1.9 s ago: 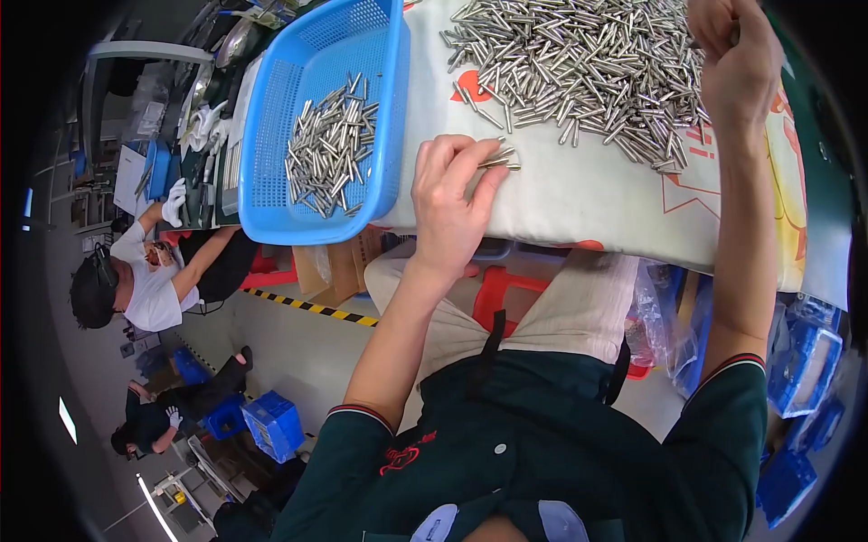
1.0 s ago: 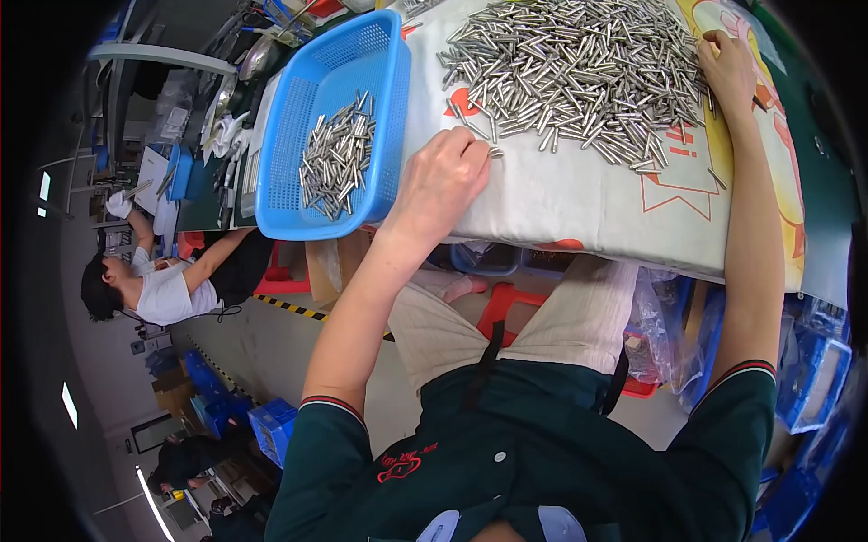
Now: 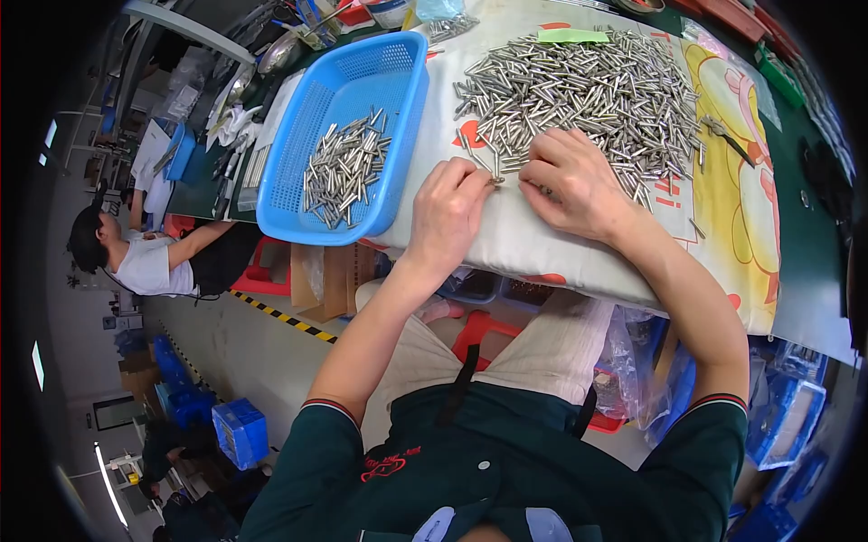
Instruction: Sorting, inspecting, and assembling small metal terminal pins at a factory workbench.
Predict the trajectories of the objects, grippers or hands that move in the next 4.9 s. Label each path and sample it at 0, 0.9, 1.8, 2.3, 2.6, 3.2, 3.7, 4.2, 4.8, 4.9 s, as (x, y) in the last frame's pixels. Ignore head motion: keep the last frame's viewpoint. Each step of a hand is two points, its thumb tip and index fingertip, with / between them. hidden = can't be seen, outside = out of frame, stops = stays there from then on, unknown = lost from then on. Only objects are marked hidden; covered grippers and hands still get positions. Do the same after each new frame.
small bunch of metal pins: (494, 182) (511, 173) (511, 182) (364, 139) (317, 143) hidden hidden hidden hidden hidden
small bunch of metal pins: hidden hidden hidden hidden hidden (487, 164) (463, 186) (456, 185) hidden hidden
left hand: (485, 189)/(483, 180) (503, 181)/(512, 169) (500, 170)/(521, 183) (370, 151)/(377, 137) (335, 156)/(327, 137) (452, 171)/(461, 133) (441, 200)/(453, 181) (448, 203)/(459, 186) (451, 206)/(454, 198) (453, 200)/(455, 192)
right hand: (528, 188)/(531, 180) (521, 189)/(533, 178) (526, 181)/(513, 163) (556, 138)/(543, 131) (530, 152)/(524, 147) (502, 165)/(495, 161) (499, 184)/(502, 180) (512, 177)/(514, 173) (529, 194)/(529, 190) (526, 176)/(526, 171)

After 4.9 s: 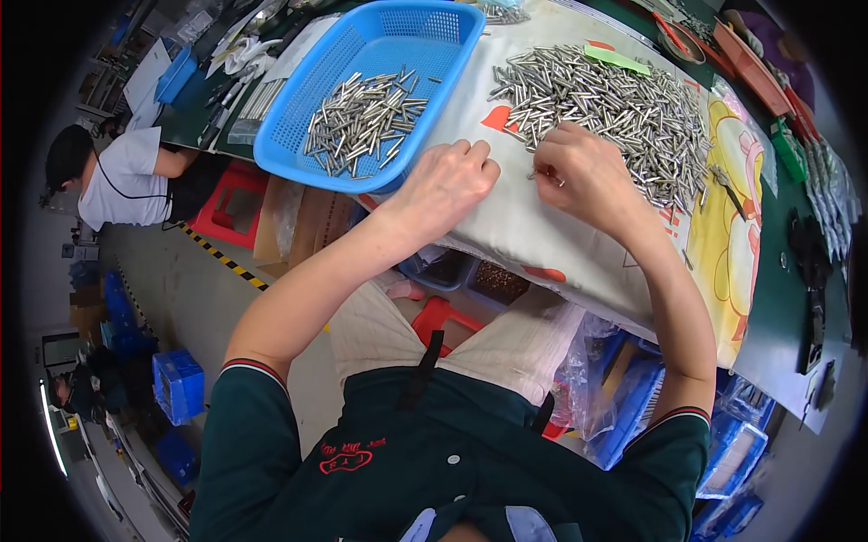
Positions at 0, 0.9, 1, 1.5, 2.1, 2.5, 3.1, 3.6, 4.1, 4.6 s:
small bunch of metal pins: hidden (551, 129) (551, 130) (554, 127) (552, 132) (552, 135) (550, 150) (553, 154) (552, 160) (550, 163)
left hand: (466, 180)/(471, 173) (537, 130)/(544, 124) (537, 131)/(544, 124) (540, 133)/(548, 121) (543, 137)/(556, 129) (538, 134)/(560, 133) (537, 140)/(560, 143) (547, 154)/(561, 139) (547, 153)/(562, 138) (553, 163)/(565, 145)
right hand: (547, 175)/(547, 171) (552, 140)/(555, 130) (551, 140)/(554, 130) (551, 138)/(556, 136) (551, 134)/(558, 140) (543, 137)/(555, 129) (546, 137)/(550, 135) (562, 121)/(558, 135) (552, 141)/(549, 148) (546, 146)/(548, 158)

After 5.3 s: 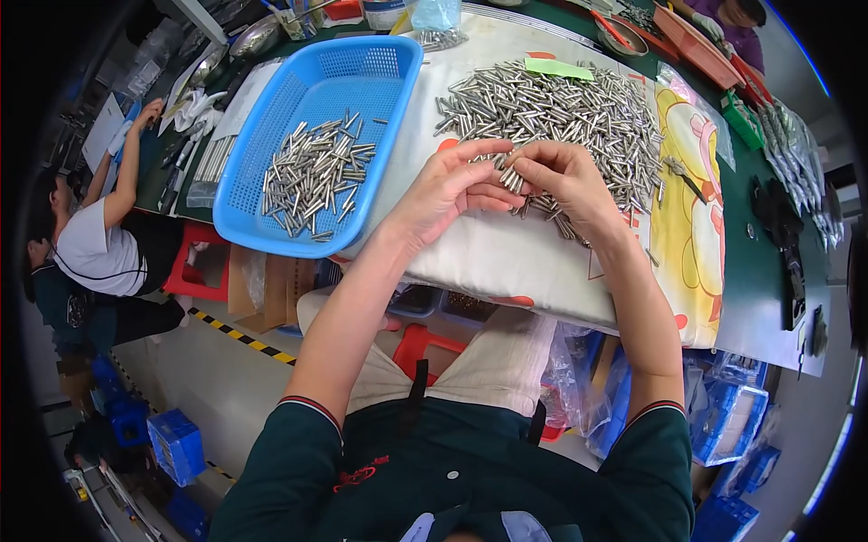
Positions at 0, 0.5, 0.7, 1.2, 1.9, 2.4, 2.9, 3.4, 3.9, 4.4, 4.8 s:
small dark-bladed knife: (686, 180) (686, 180) (686, 180) (686, 180) (686, 180) (686, 180) (686, 180) (719, 150) (540, 154) (497, 191) (480, 203)
small bunch of metal pins: (511, 175) (564, 139) (550, 144) hidden hidden hidden hidden hidden hidden hidden hidden
single metal pin: hidden hidden hidden hidden hidden hidden hidden (466, 226) (450, 230) (434, 235) (436, 235)
left hand: (486, 163)/(509, 151) (487, 162)/(503, 153) (494, 169)/(496, 136) (525, 230)/(536, 216) (260, 172)/(260, 143) (484, 219)/(487, 208) (471, 207)/(487, 196) (453, 228)/(460, 219) (450, 218)/(456, 211) (426, 240)/(428, 232) (430, 242)/(429, 240)
right hand: (512, 163)/(505, 167) (565, 125)/(553, 133) (550, 129)/(539, 141) (524, 188)/(510, 203) (502, 161)/(493, 173) (550, 137)/(545, 140) (676, 168)/(676, 157) (707, 148)/(718, 150) (548, 77)/(529, 108) (499, 121)/(495, 178) (458, 173)/(461, 206)

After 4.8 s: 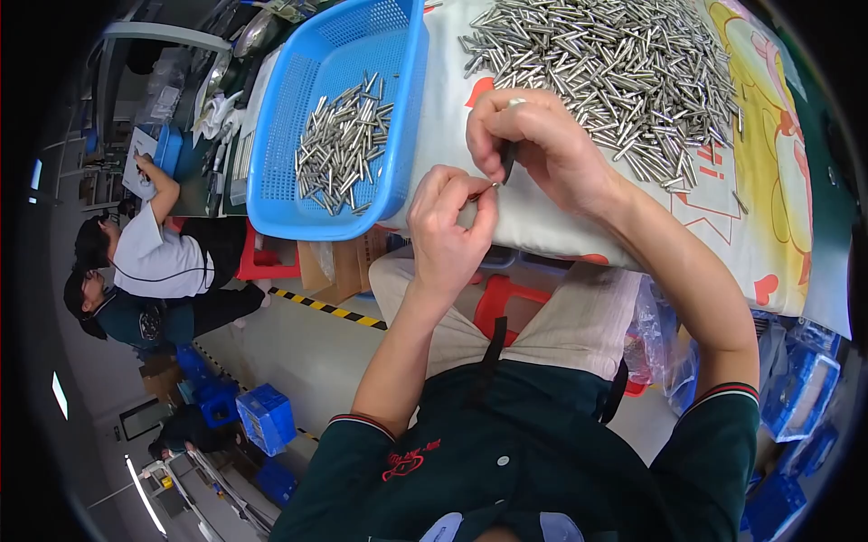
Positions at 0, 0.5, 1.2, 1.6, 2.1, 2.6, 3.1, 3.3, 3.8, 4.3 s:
small dark-bladed knife: (510, 146) (537, 150) (517, 150) (503, 144) (503, 149) hidden hidden hidden (751, 94) (751, 94)
single metal pin: (488, 187) (488, 187) (487, 188) (491, 187) (494, 188) (491, 181) (495, 176) (511, 144) (505, 117) (496, 110)
right hand: (488, 112)/(501, 151) (518, 66)/(546, 131) (517, 62)/(546, 131) (516, 72)/(541, 138) (486, 111)/(520, 167) unknown

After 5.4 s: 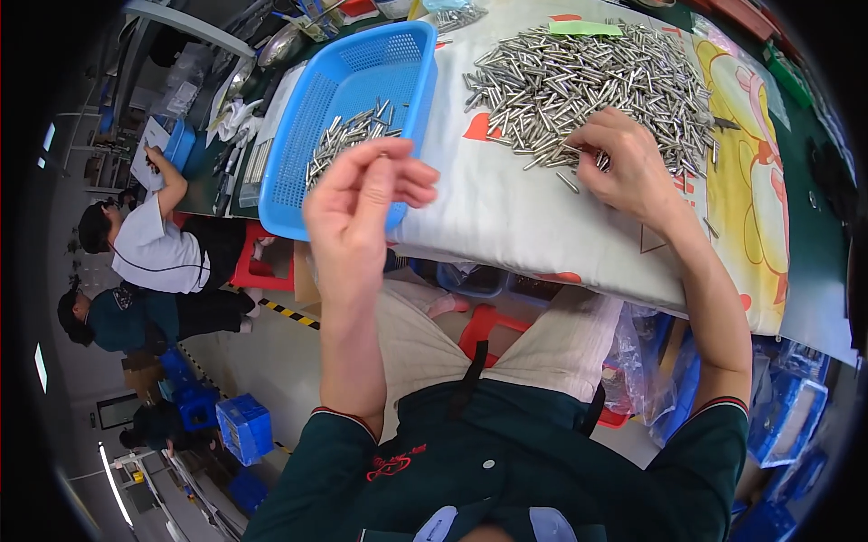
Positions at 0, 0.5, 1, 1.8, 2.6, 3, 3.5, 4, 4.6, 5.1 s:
small bunch of metal pins: hidden hidden hidden (512, 188) (512, 188) (519, 175) (561, 114) (583, 92) (578, 96) (577, 98)
left hand: (378, 157)/(401, 142) (482, 175)/(490, 154) (510, 220)/(517, 172) (483, 188)/(499, 174) (481, 193)/(491, 184) (491, 194)/(501, 182) (537, 133)/(539, 123) (568, 95)/(573, 86) (563, 99)/(571, 86) (563, 101)/(572, 97)
right hand: (586, 159)/(575, 149) (573, 184)/(577, 182) (565, 176)/(572, 171) (557, 185)/(565, 181) (557, 191)/(565, 187) (556, 201)/(560, 198) (576, 112)/(577, 106) (582, 107)/(582, 95) (576, 108)/(575, 91) (575, 105)/(581, 107)

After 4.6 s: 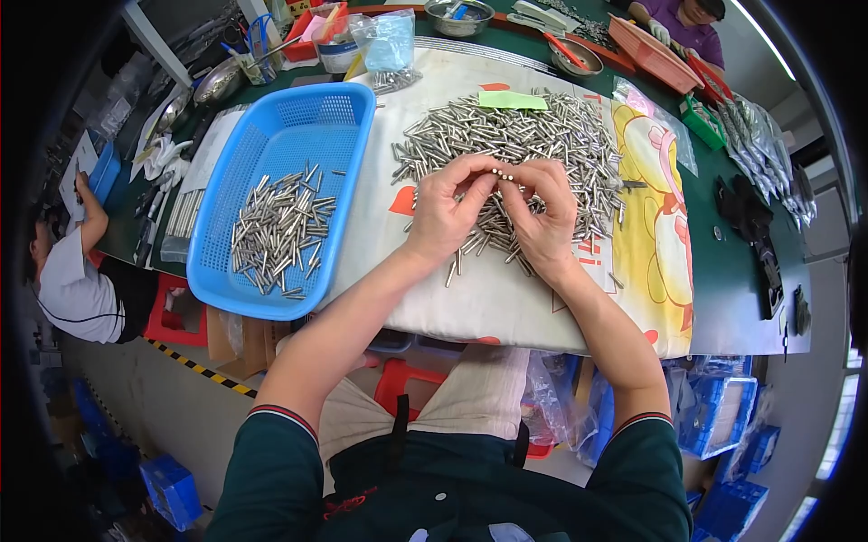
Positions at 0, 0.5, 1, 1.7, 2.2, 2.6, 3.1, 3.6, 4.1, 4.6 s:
small bunch of metal pins: (502, 175) (499, 174) (496, 178) (496, 182) (499, 190) (497, 202) (530, 198) (512, 210) stops
left hand: (489, 178)/(497, 166) (487, 178)/(495, 173) (484, 179)/(494, 176) (483, 175)/(502, 182) (495, 194)/(503, 189) (506, 224)/(507, 186) (508, 221)/(511, 160) (506, 221)/(524, 207) (504, 222)/(522, 210) (507, 226)/(524, 217)
right hand: (499, 186)/(501, 171) (497, 181)/(502, 182) (501, 181)/(503, 184) (496, 188)/(499, 171) (502, 178)/(499, 177) (497, 195)/(512, 211) (519, 160)/(524, 211) (498, 174)/(509, 218) (488, 190)/(508, 223) (481, 204)/(509, 228)

